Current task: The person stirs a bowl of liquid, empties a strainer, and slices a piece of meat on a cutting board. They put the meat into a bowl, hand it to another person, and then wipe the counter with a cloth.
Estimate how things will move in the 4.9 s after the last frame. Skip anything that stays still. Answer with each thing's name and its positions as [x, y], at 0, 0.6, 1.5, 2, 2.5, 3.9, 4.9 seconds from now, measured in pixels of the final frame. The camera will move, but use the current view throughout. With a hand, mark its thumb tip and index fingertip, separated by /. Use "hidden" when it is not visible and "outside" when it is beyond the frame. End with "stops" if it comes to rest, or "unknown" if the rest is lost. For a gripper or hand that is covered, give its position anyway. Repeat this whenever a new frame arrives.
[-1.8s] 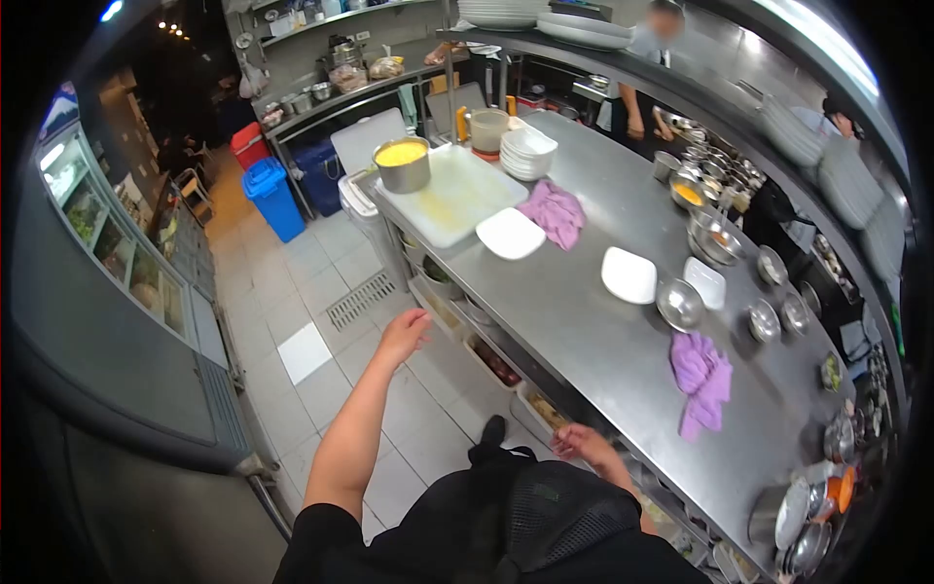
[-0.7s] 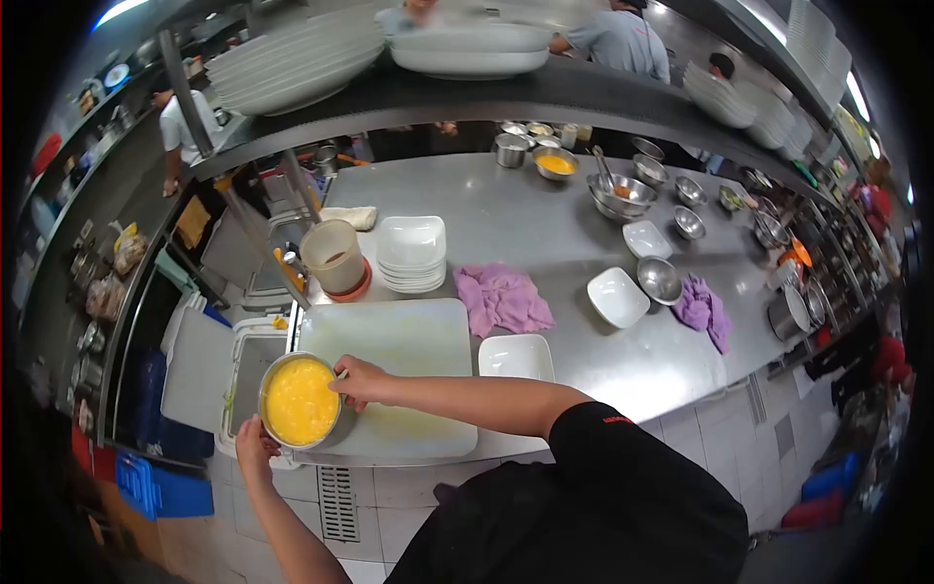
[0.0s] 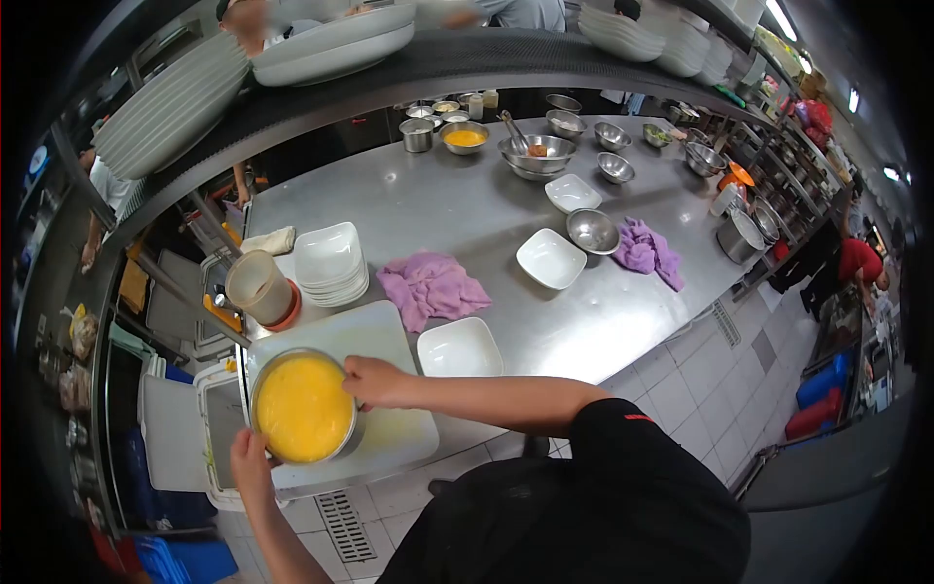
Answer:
steel pot of yellow liquid: [306, 407] [496, 242] [472, 175] [471, 165] stops
steel strainer bowl: [537, 152] [537, 152] [537, 152] [537, 152] [538, 150] [415, 403] [258, 323]
metal tongs: [514, 131] [514, 131] [514, 131] [514, 131] [532, 136] [431, 327] [444, 268]
piece of roast pork: [537, 150] [537, 150] [537, 150] [537, 150] [538, 154] [419, 396] [324, 374]
left hand: [261, 434]/[264, 438] [454, 248]/[455, 252] [449, 174]/[450, 183] [448, 169]/[448, 174] [529, 154]/[523, 165] [349, 426]/[349, 435] [226, 370]/[217, 368]
right hand: [343, 389]/[350, 385] [542, 223]/[541, 228] [666, 330]/[662, 331] [655, 264]/[662, 255] [658, 253]/[658, 249] [443, 292]/[430, 253] [499, 238]/[488, 245]

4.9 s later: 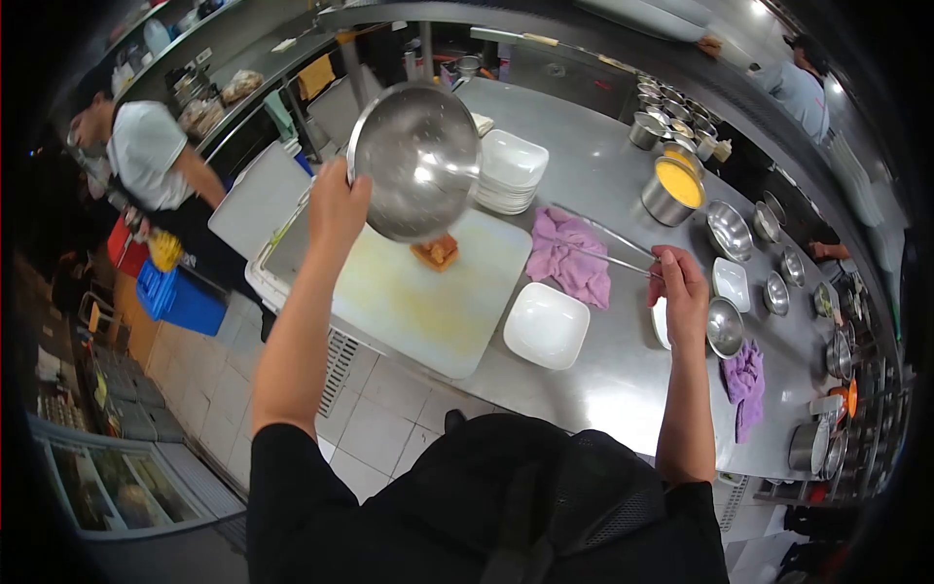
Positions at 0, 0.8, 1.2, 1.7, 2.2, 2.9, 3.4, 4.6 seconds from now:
steel strainer bowl: [416, 161] [654, 226] [736, 197] [733, 225] stops
metal tongs: [601, 242] [666, 259] [738, 211] [733, 229] hidden hidden hidden hidden
left hand: [359, 173]/[352, 167] [604, 265]/[606, 266] [393, 394]/[415, 412] [403, 488]/[417, 501] [346, 401]/[342, 401] [297, 290]/[297, 276] [359, 143]/[362, 139] [400, 134]/[400, 128]
right hand: [663, 256]/[650, 255] [682, 278]/[682, 270] [743, 223]/[742, 220] [734, 249]/[725, 249] [634, 285]/[632, 284] [469, 319]/[464, 297] [449, 316]/[453, 307] [445, 312]/[447, 305]

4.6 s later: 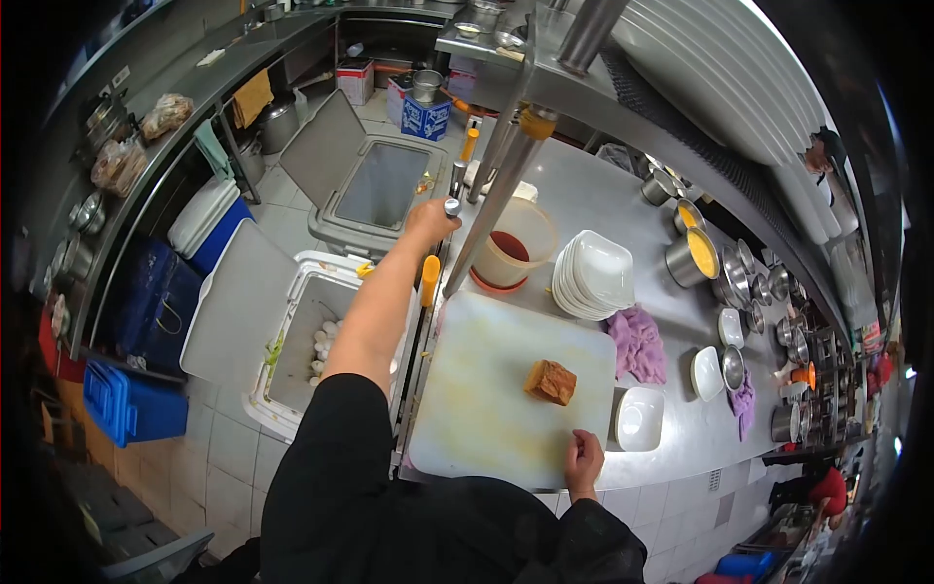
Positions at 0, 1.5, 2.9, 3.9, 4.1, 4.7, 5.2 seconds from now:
piece of roast pork: [552, 383] [552, 383] [559, 392] [506, 408] [518, 426] stops
steel cleaver: [454, 197] [606, 411] hidden [599, 404] [601, 406] [597, 409] [565, 441]
left hand: [457, 220]/[452, 209] [531, 356]/[522, 349] [556, 408]/[567, 366] [497, 417]/[485, 399] [501, 438]/[491, 415] [526, 422]/[521, 394] [514, 420]/[515, 407]
right hand: [576, 441]/[576, 434] [596, 459]/[605, 448] unknown

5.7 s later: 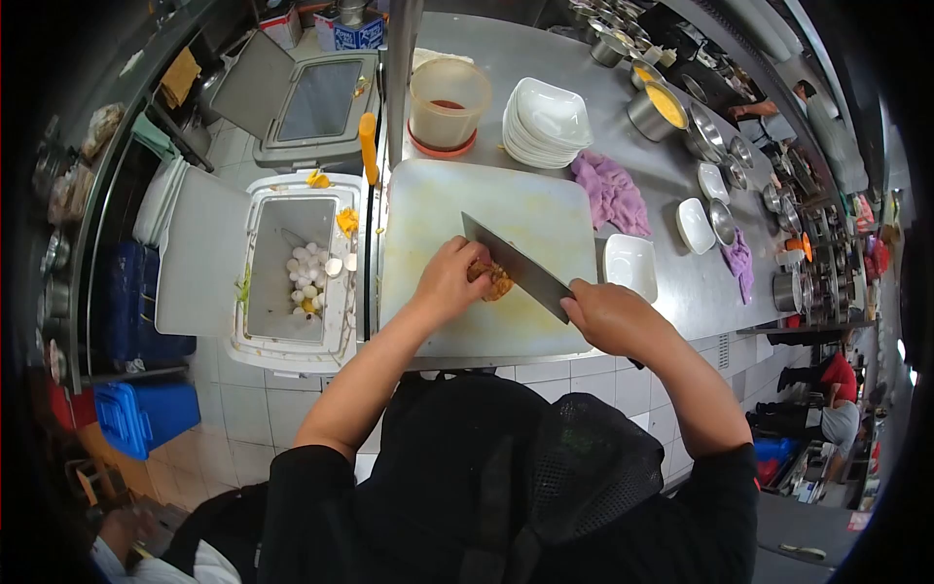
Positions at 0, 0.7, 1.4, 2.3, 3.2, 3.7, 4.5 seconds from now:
steel cleaver: [517, 269] [494, 254] [503, 237] [503, 273] [478, 266] [540, 234] [508, 236]
left hand: [482, 278]/[479, 261] [523, 199]/[516, 172] [475, 279]/[470, 262] [472, 279]/[468, 262] [511, 201]/[504, 161] [497, 260]/[479, 244] [502, 267]/[491, 249]
right hand: [562, 302]/[573, 301] [519, 283]/[529, 283] [549, 282]/[561, 281] [554, 308]/[568, 310] [504, 302]/[512, 297] [582, 277]/[588, 278] [555, 274]/[560, 276]

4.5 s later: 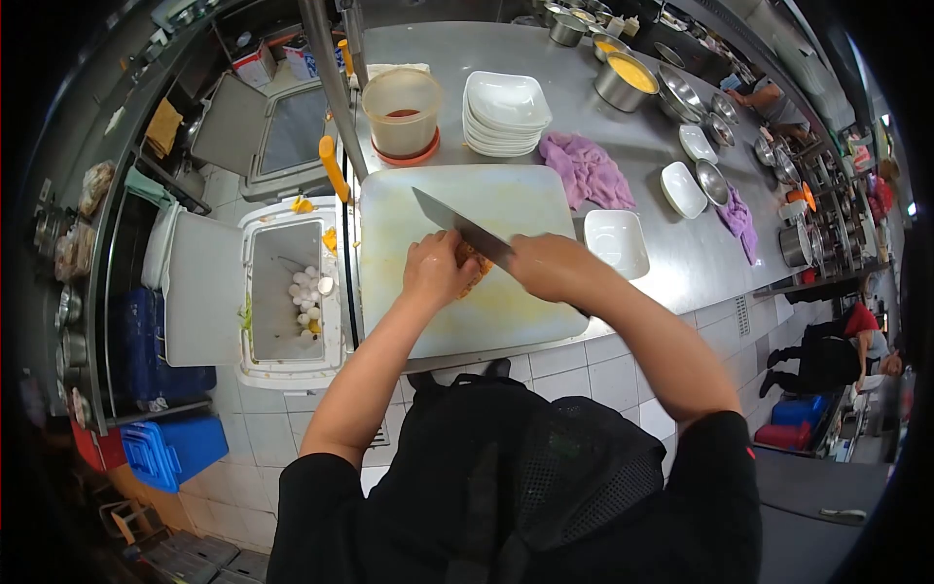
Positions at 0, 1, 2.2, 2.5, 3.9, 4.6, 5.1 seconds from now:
piece of roast pork: [473, 267] [464, 264] [532, 231] [463, 263] stops
steel cleaver: [464, 229] [467, 240] [558, 222] [563, 221] [517, 219] [518, 208] [581, 173]
left hand: [470, 261]/[457, 245] [486, 152]/[479, 129] [532, 237]/[496, 234] [539, 259]/[517, 236] [525, 264]/[514, 251] [529, 260]/[525, 234] [531, 246]/[532, 218]
right hand: [516, 258]/[526, 260] [497, 269]/[506, 266] [582, 260]/[585, 267] [588, 257]/[590, 267] [560, 257]/[564, 255] [565, 251]/[572, 249] [607, 226]/[610, 230]

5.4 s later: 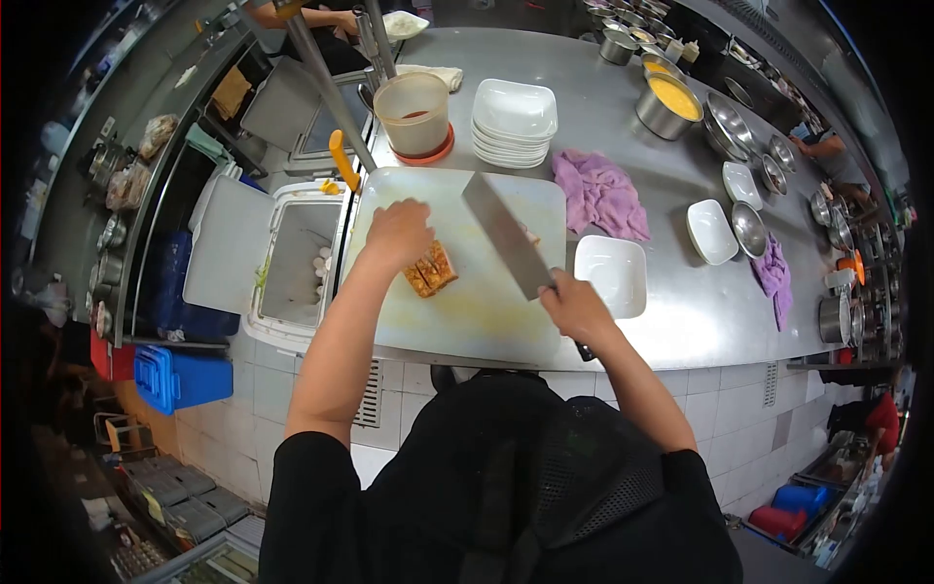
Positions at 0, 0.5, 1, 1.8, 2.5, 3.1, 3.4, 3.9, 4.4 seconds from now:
piece of roast pork: [428, 270] [448, 271] [420, 268] [412, 274] [417, 280] [413, 283] [412, 280] [417, 284] hidden
steel cleaver: [509, 238] [504, 240] [473, 251] [452, 245] [470, 226] [489, 271] [472, 283] [531, 335] [617, 477]
left hand: [427, 230]/[423, 216] [486, 294]/[460, 268] [483, 288]/[463, 268] [471, 290]/[455, 276] [404, 268]/[389, 249] [397, 276]/[385, 261] [415, 298]/[390, 262] [401, 297]/[397, 268] [538, 363]/[537, 346]
right hand: [544, 289]/[553, 291] [539, 281]/[545, 282] [520, 294]/[530, 291] [494, 288]/[506, 280] [509, 276]/[522, 274] [522, 327]/[535, 329] [502, 331]/[516, 333] [539, 402]/[547, 401] [588, 518]/[585, 513]

